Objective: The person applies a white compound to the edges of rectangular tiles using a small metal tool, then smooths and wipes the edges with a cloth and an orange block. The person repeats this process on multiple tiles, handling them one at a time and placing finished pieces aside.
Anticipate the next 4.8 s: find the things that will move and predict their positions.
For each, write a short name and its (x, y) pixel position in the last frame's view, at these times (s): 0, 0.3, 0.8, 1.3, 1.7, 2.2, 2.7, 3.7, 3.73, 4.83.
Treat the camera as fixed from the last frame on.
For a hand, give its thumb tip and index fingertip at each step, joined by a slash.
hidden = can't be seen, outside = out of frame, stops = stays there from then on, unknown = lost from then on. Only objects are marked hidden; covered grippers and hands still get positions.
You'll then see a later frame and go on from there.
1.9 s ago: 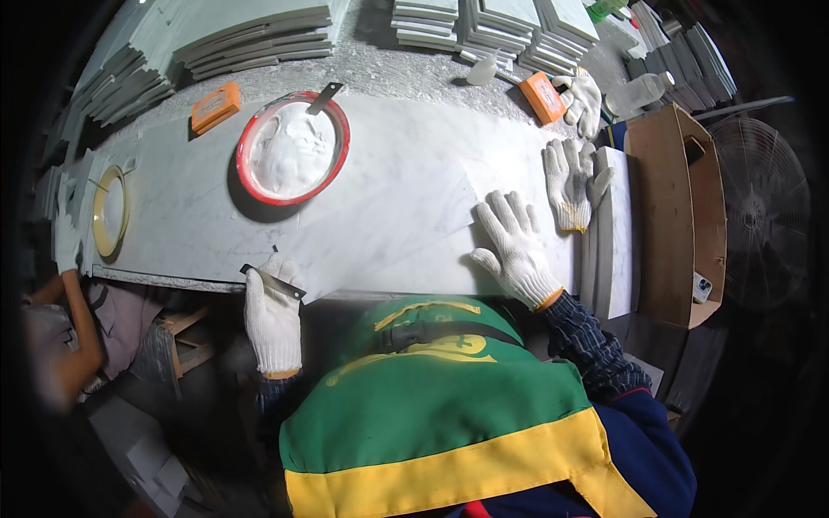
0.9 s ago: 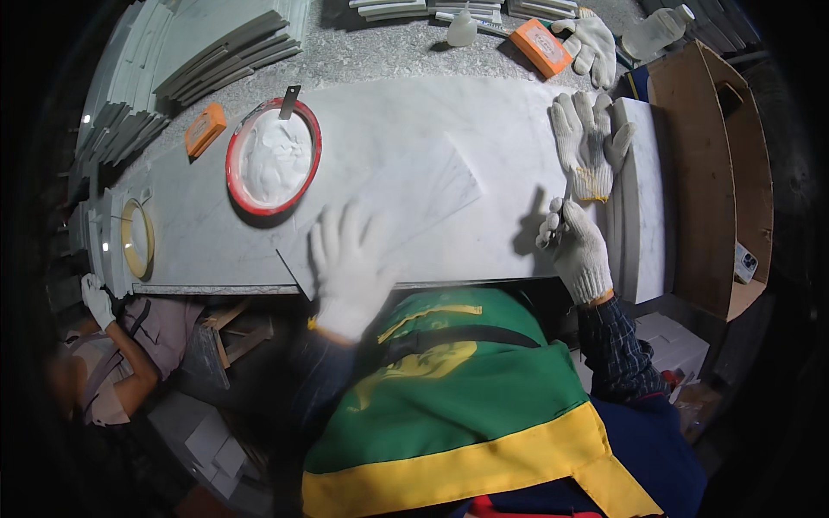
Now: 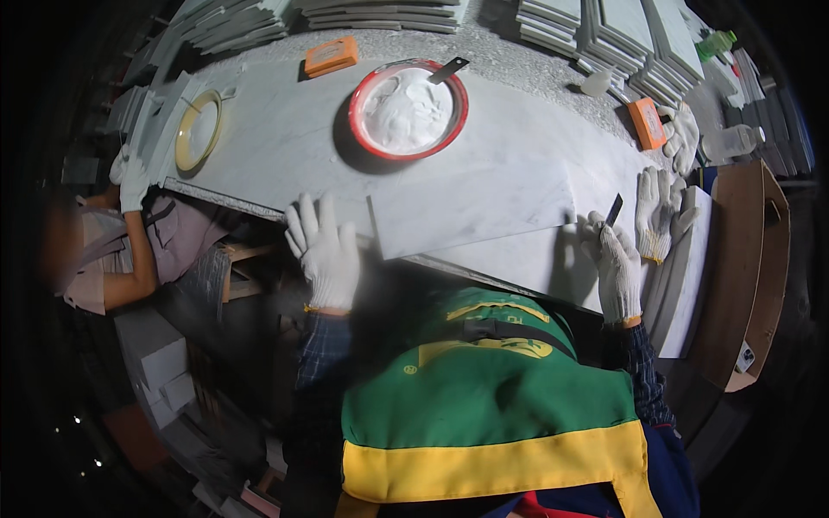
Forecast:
white marble tile: (473, 207) (468, 208) (454, 239) (444, 247) (448, 246) (455, 244) (393, 235) (413, 223) stops
thin metal scraper blade: (611, 215) (595, 198) (562, 215) (555, 216) (538, 230) (538, 232) (536, 201) (456, 124) (456, 124) (441, 128)
left hand: (348, 226)/(328, 196) (375, 223)/(365, 187) (382, 264)/(369, 224) (373, 279)/(377, 268) (381, 274)/(382, 265) (472, 238)/(472, 207) (381, 213)/(373, 211) (399, 194)/(394, 200) (399, 192)/(394, 199) (401, 187)/(402, 192)
right hand: (606, 230)/(594, 219) (592, 213)/(579, 207) (559, 227)/(549, 221) (552, 227)/(540, 216) (540, 244)/(529, 241) (536, 245)/(525, 240) (541, 214)/(530, 214) (470, 129)/(467, 119) (470, 130)/(467, 121) (456, 145)/(450, 127)

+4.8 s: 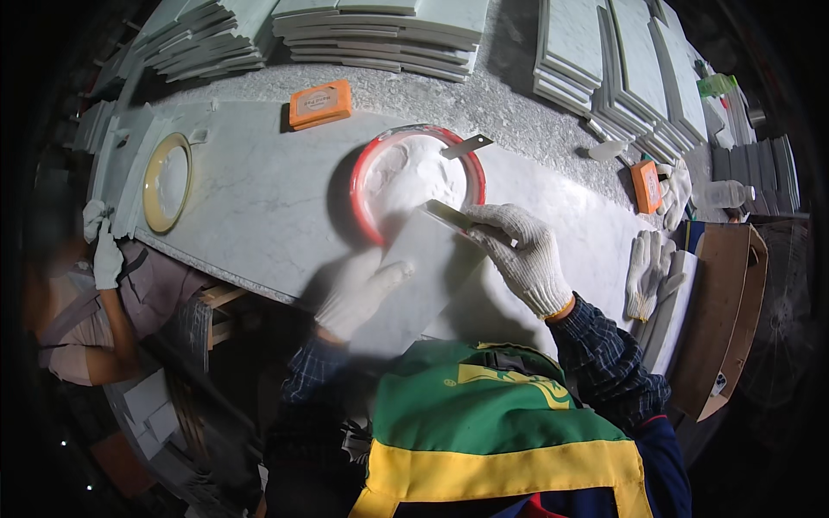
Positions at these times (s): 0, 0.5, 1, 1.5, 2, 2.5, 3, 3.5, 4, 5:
thin metal scraper blade: (456, 218) (452, 208) (457, 197) (451, 207) (469, 210) (445, 213) (470, 221) (459, 227) (461, 201) (466, 208)
right hand: (472, 238)/(466, 216) (477, 222)/(467, 204) (478, 207)/(470, 194) (474, 220)/(468, 201) (495, 224)/(487, 211) (474, 230)/(463, 211) (491, 237)/(485, 219) (482, 238)/(477, 221) (481, 207)/(473, 195) (581, 144)/(598, 149)

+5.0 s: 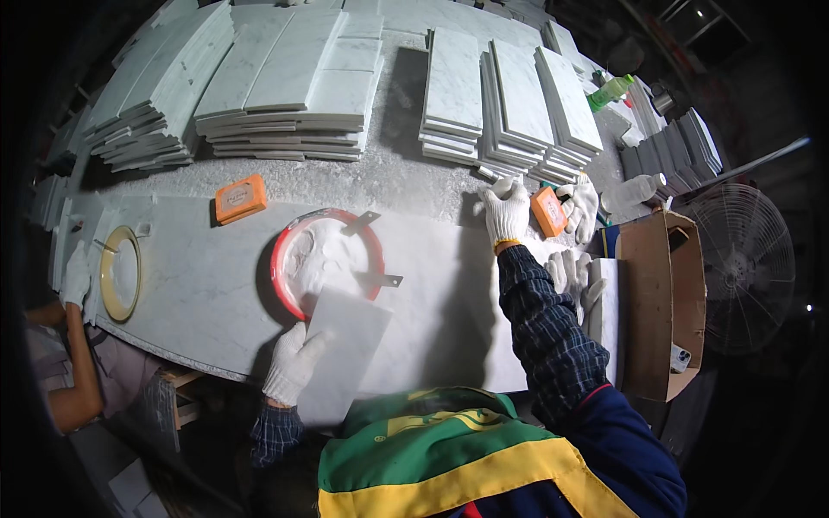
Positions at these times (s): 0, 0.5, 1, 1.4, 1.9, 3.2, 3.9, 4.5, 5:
small translucent glue bottle: (501, 189) (502, 204) (446, 257) (386, 305) (359, 298) (351, 298) (355, 299) (359, 299) (372, 293)
right hand: (480, 189)/(498, 189) (484, 208)/(499, 186) (442, 275)/(442, 240) (400, 313)/(394, 286) (388, 307)/(371, 286) (380, 304)/(365, 286) (381, 306)/(368, 288) (387, 307)/(372, 287) (396, 304)/(384, 277)

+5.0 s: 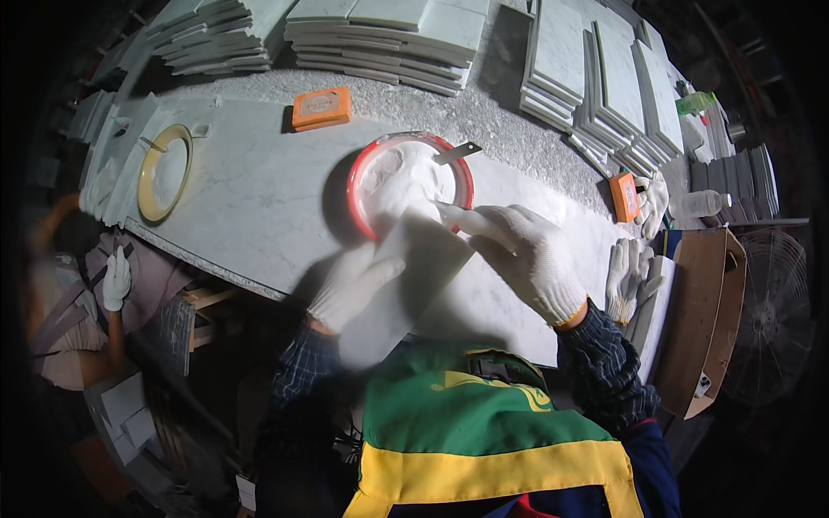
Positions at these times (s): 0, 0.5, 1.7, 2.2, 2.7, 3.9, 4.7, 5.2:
white marble tile: (402, 290) (398, 290) (374, 301) (384, 298) (382, 298) (286, 231) (389, 306) (406, 304)
thin metal scraper blade: (447, 208) (447, 208) (447, 208) (449, 205) (455, 220) (458, 197) (551, 246) (543, 256)
small translucent glue bottle: (466, 223) (595, 168) (589, 170) stops
left hand: (398, 263)/(393, 258) (393, 261)/(382, 259) (373, 238)/(380, 251) (375, 246)/(380, 257) (378, 245)/(386, 260) (351, 214)/(326, 207) (448, 295)/(427, 281) (463, 291)/(445, 277)
right hand: (479, 244)/(473, 213) (590, 176)/(597, 166) (502, 214)/(494, 194) (481, 211)/(471, 200) (485, 221)/(475, 213) (491, 217)/(485, 201) (572, 269)/(566, 253) (569, 282)/(561, 268)

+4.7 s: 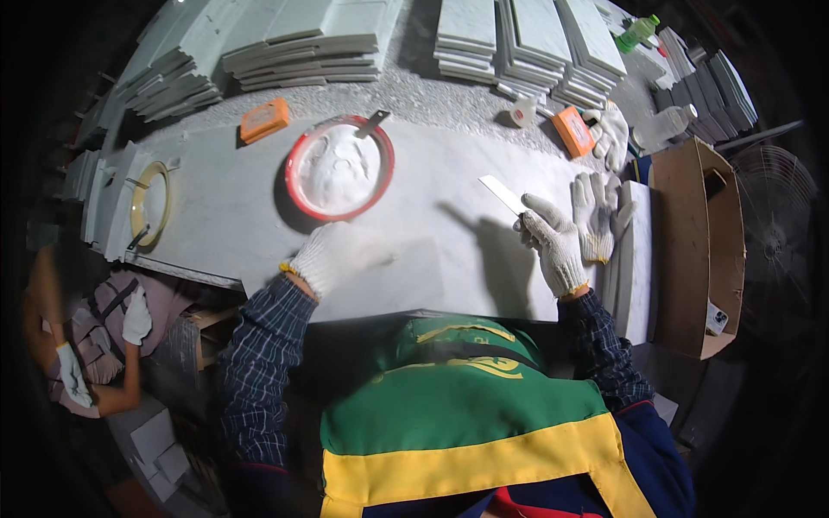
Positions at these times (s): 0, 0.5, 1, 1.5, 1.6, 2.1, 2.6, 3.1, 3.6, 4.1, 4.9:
white marble tile: (343, 278) (363, 277) (365, 278) (366, 275) (366, 274) (366, 274) (361, 276) (348, 278) (353, 264) (340, 304) (429, 239)
thin metal scraper blade: (505, 197) (505, 210) (501, 219) (512, 204) (511, 202) (526, 196) (529, 193) (513, 224) (495, 216) (516, 209) (569, 256)
left hand: (394, 257)/(378, 251) (415, 255)/(398, 246) (410, 252)/(401, 247) (413, 261)/(387, 224) (438, 269)/(409, 228) (359, 311)/(332, 300) (364, 287)/(355, 291) (328, 279)/(317, 272) (350, 277)/(343, 269) (336, 319)/(320, 297) (399, 228)/(394, 205)
right hand: (526, 213)/(520, 200) (530, 228)/(522, 218) (527, 237)/(519, 224) (535, 225)/(531, 213) (534, 224)/(531, 211) (538, 221)/(534, 199) (530, 225)/(520, 201) (516, 257)/(503, 237) (503, 247)/(492, 220) (521, 239)/(514, 214) (563, 285)/(561, 256)

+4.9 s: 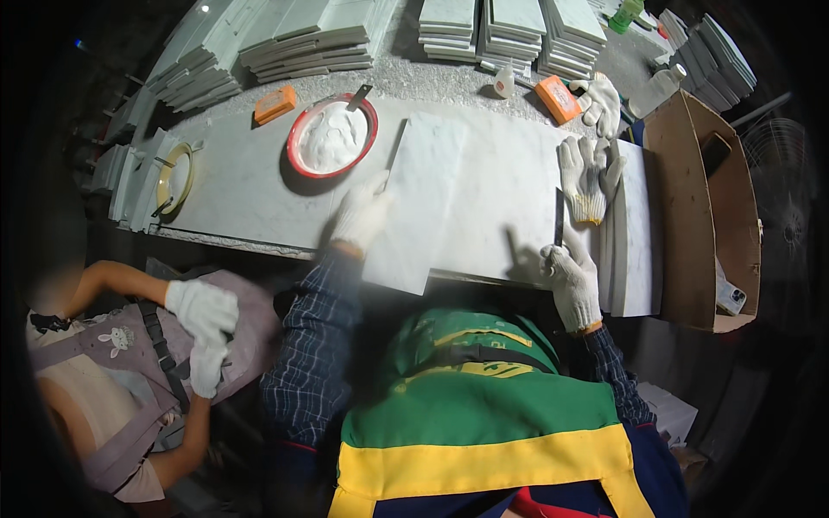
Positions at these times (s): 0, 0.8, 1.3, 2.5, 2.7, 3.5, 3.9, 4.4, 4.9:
white marble tile: (417, 203) (423, 187) (426, 199) (426, 199) (433, 213) stops
thin metal scraper blade: (560, 219) (526, 216) (533, 226) (469, 289) (474, 290) (447, 287) (446, 286) (453, 288) (453, 284)
left hand: (389, 192)/(387, 175) (401, 278)/(403, 230) (440, 306)/(441, 277) (419, 265)/(420, 255) (425, 296)/(420, 234) (428, 299)/(428, 238) stops
right hand: (553, 248)/(554, 223) (527, 250)/(524, 225) (534, 258)/(525, 236) (477, 318)/(477, 271) (485, 311)/(478, 273) (464, 295)/(445, 280) (465, 298)/(449, 282) (468, 299)/(451, 282) (468, 306)/(464, 281)

